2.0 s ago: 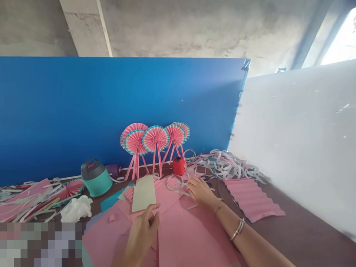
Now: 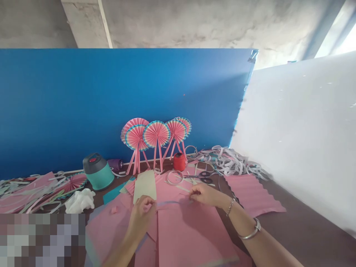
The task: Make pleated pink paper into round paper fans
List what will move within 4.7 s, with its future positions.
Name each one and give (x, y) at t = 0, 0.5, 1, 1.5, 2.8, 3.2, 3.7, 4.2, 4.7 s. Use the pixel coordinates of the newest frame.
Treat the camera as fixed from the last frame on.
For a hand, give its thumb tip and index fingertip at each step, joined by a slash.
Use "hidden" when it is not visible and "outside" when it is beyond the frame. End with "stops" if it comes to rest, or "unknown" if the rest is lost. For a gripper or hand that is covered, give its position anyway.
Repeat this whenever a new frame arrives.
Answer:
lavender paper strip: (171, 202) (170, 202) (173, 203) (174, 207) (174, 207) (174, 208) (174, 208) (179, 208) (177, 208)
left hand: (154, 203)/(153, 210) (155, 202)/(154, 209) (156, 203)/(155, 211) (153, 208)/(156, 213) (153, 210)/(156, 213) (153, 210)/(155, 212) (150, 210)/(157, 206) (176, 219)/(183, 214) (175, 224)/(181, 210)
right hand: (192, 198)/(189, 201) (189, 205)/(188, 205) (196, 200)/(198, 203) (196, 203)/(198, 205) (194, 205)/(196, 206) stops

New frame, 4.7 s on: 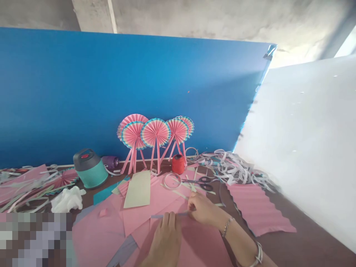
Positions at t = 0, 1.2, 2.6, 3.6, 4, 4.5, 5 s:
second lavender paper strip: hidden hidden hidden (176, 181) (176, 181) (178, 179) (174, 173)
left hand: (168, 234)/(177, 218) (172, 237)/(182, 218) (170, 234)/(181, 223) (180, 227)/(185, 219) (182, 225)/(185, 225) (184, 228)/(186, 223) (184, 229)/(185, 230)
right hand: (193, 213)/(191, 216) (195, 213)/(196, 215) (207, 189)/(203, 192) (185, 180)/(182, 182) (183, 182)/(181, 182) (182, 178)/(180, 179) (180, 174)/(177, 173)

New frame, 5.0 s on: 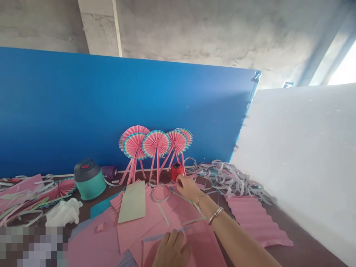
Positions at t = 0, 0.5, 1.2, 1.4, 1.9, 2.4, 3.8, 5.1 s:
pink paper sheet with striped edges: (190, 252) (191, 258) outside outside outside outside outside (186, 262)
lavender paper strip: (161, 237) (159, 242) (158, 238) (158, 238) (158, 238) (158, 238) (158, 238) (153, 242)
second lavender paper strip: (174, 184) (176, 167) (190, 223) (190, 230) (191, 230) (191, 230) (194, 229) hidden
left hand: (184, 244)/(184, 246) (186, 253)/(188, 248) (179, 255)/(187, 249) (180, 254)/(188, 248) (180, 251)/(189, 243) (180, 251)/(190, 245) (181, 253)/(189, 234) (178, 254)/(184, 232)
right hand: (179, 185)/(176, 184) (180, 167)/(179, 170) (199, 226)/(190, 222) (201, 227)/(191, 224) (203, 227)/(193, 225) (203, 225)/(193, 224) (206, 227)/(200, 229) (206, 202)/(203, 207)

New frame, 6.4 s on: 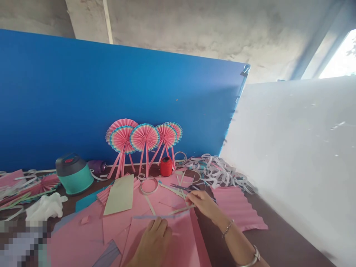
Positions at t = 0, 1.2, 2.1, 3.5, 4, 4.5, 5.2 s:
pink paper sheet with striped edges: (170, 246) (168, 252) (151, 253) stops
pale green paper strip: (181, 210) (175, 203) (150, 217) (149, 217) (149, 217) (153, 217) (154, 218)
left hand: (162, 239)/(169, 237) (159, 248)/(168, 241) (136, 213)/(136, 220) (134, 217)/(135, 222) (132, 222)/(144, 219) (142, 237)/(156, 224) (141, 237)/(156, 223)
right hand: (188, 198)/(186, 206) (182, 204)/(180, 207) (171, 217)/(164, 219) (170, 219)/(167, 219) (174, 220)/(167, 218) (173, 217)/(170, 219) (177, 214)/(179, 214)

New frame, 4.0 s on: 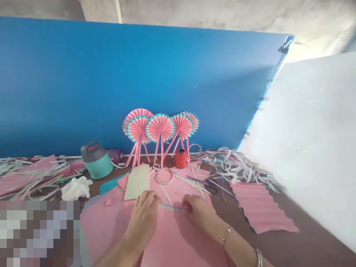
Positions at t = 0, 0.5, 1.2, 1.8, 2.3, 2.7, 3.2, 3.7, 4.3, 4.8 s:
pink paper sheet with striped edges: (171, 240) (171, 240) (171, 240) (171, 240) (171, 240) (181, 242) (180, 237) (180, 246) stops
pale green paper strip: (170, 207) (174, 208) (176, 209) (162, 215) (162, 215) (156, 219) (158, 217) (145, 222) stops
second pale green paper strip: hidden hidden hidden hidden hidden hidden hidden (183, 180) (184, 214) (183, 214)
left hand: (151, 208)/(161, 207) (160, 223)/(172, 212) (158, 222)/(172, 211) (153, 226)/(165, 222) (172, 240)/(176, 228) (175, 240)/(176, 232) (175, 243)/(175, 231) (172, 237)/(176, 233) (172, 231)/(181, 227) (171, 232)/(181, 228)
right hand: (190, 210)/(183, 208) (190, 208)/(187, 210) (193, 205)/(196, 205) (169, 197)/(174, 196) (168, 194)/(169, 188) (166, 200)/(162, 193) (192, 179)/(190, 178) (191, 190)/(189, 192) (193, 213)/(190, 217) (192, 214)/(188, 217)

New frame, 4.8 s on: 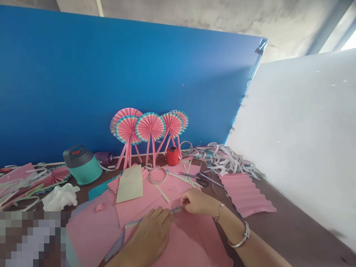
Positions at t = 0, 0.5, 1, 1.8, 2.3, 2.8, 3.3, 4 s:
pink paper sheet with striped edges: (175, 241) (175, 241) (175, 241) (175, 241) (175, 241) (175, 241) (175, 235) (172, 230)
left hand: (166, 228)/(175, 223) (166, 228)/(175, 222) (166, 229)/(178, 217) (164, 230)/(176, 218) (163, 227)/(175, 215) (161, 229)/(171, 213) (161, 211)/(163, 216) (157, 205)/(158, 213)
right hand: (186, 208)/(182, 211) (186, 208)/(182, 211) (186, 208)/(181, 211) (185, 208)/(187, 211) (190, 205)/(194, 210) (188, 207)/(190, 209) (182, 200)/(182, 201) (191, 173)/(189, 175)

